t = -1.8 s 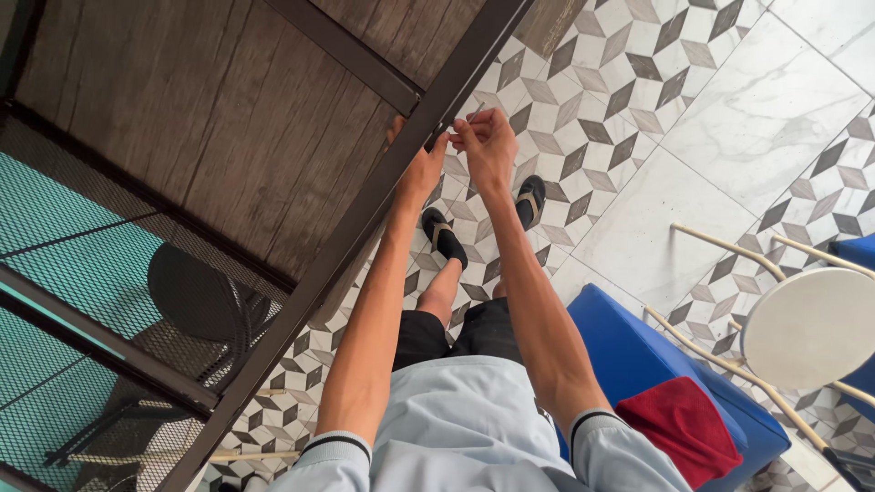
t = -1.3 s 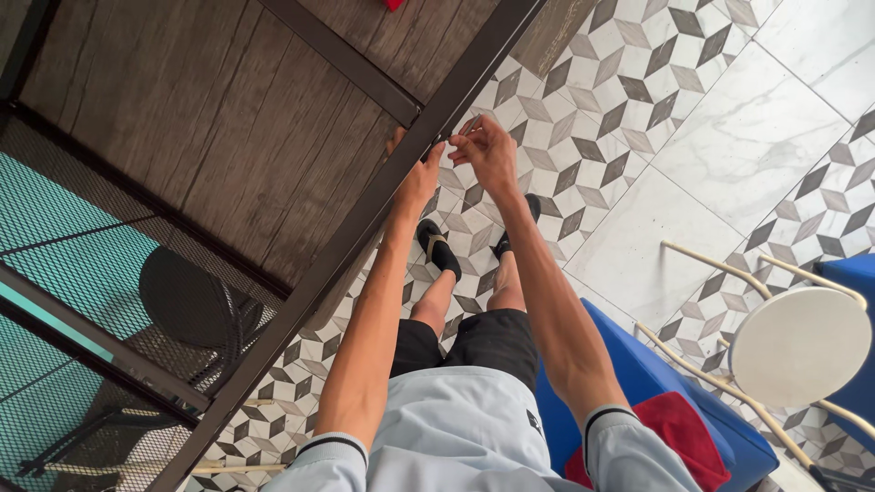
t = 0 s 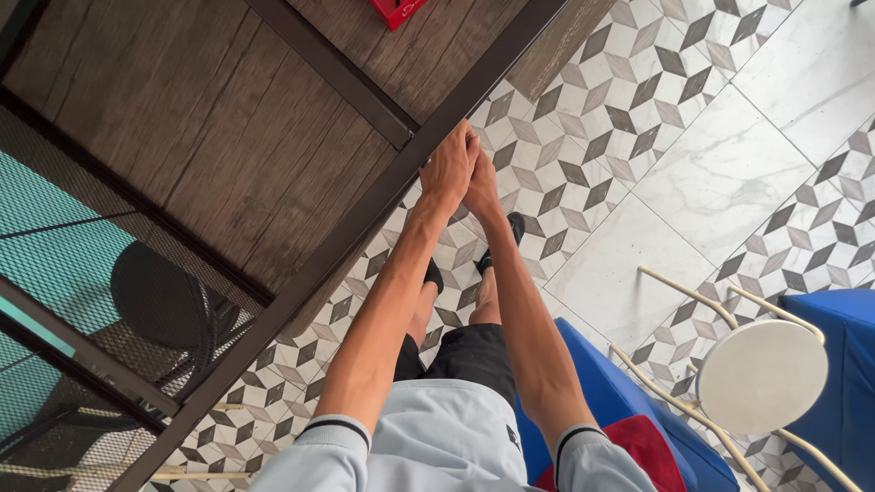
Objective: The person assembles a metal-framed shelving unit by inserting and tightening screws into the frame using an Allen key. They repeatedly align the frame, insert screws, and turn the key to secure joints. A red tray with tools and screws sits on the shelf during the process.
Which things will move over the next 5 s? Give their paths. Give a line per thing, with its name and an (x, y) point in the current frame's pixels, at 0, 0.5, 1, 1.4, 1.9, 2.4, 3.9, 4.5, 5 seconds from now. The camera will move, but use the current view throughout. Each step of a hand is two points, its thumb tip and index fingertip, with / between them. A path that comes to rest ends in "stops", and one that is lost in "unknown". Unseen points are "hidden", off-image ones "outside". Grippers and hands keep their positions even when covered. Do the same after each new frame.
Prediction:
left hand: (479, 137)/(469, 138) (480, 146)/(467, 142) (465, 145)/(461, 139) (458, 142)/(458, 134) (421, 156)/(424, 144) (430, 156)/(429, 144) (421, 155)/(431, 123) stops
right hand: (452, 155)/(457, 149) (447, 163)/(458, 153) (470, 158)/(464, 157) (471, 130)/(462, 150) (468, 131)/(469, 134) (449, 151)/(445, 155) (453, 143)/(456, 141) (446, 155)/(456, 150) (467, 120)/(462, 114)

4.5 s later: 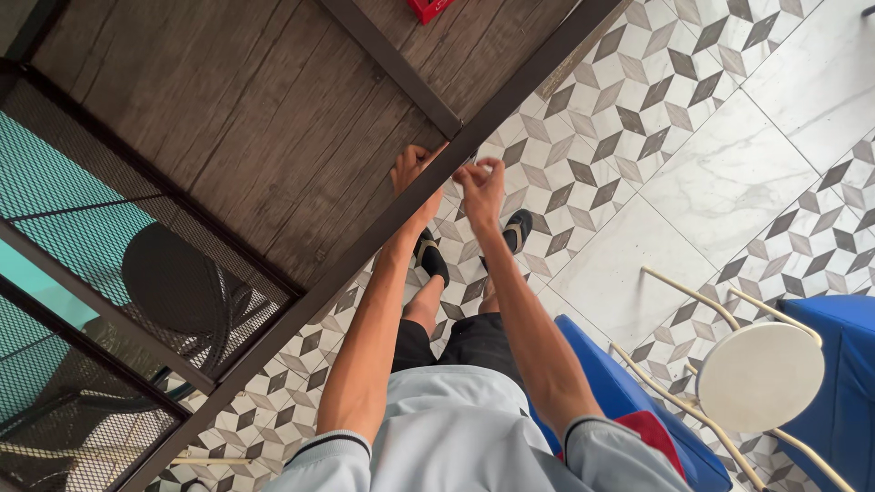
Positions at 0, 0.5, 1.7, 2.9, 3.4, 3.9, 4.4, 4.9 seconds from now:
right hand: (461, 169)/(471, 164) (485, 136)/(480, 130) (460, 165)/(469, 161) (461, 170)/(456, 165) (474, 163)/(466, 156) (476, 156)/(472, 148) (463, 171)/(466, 161) (461, 173)/(467, 166)

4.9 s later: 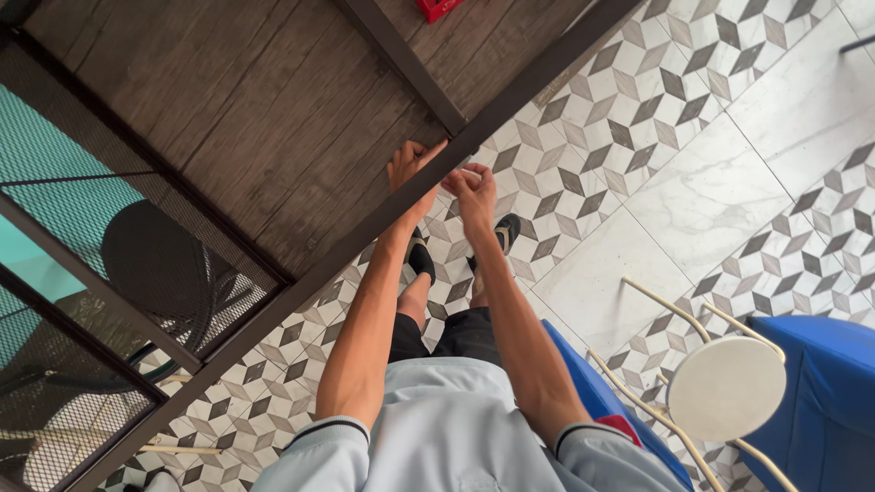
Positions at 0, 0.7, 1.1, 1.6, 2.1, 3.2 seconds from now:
small silver Allen key: (466, 171) (494, 140) (482, 151) (468, 173) (486, 142) (477, 151)
left hand: (438, 167)/(446, 139) (437, 163)/(446, 140) (436, 165)/(447, 139) (442, 166)/(448, 142) (442, 159)/(447, 150) (447, 157)/(440, 157)
right hand: (457, 171)/(463, 165) (487, 136)/(482, 131) (479, 150)/(479, 148) (461, 169)/(465, 168) (488, 145)/(484, 139) (466, 169)/(472, 166)

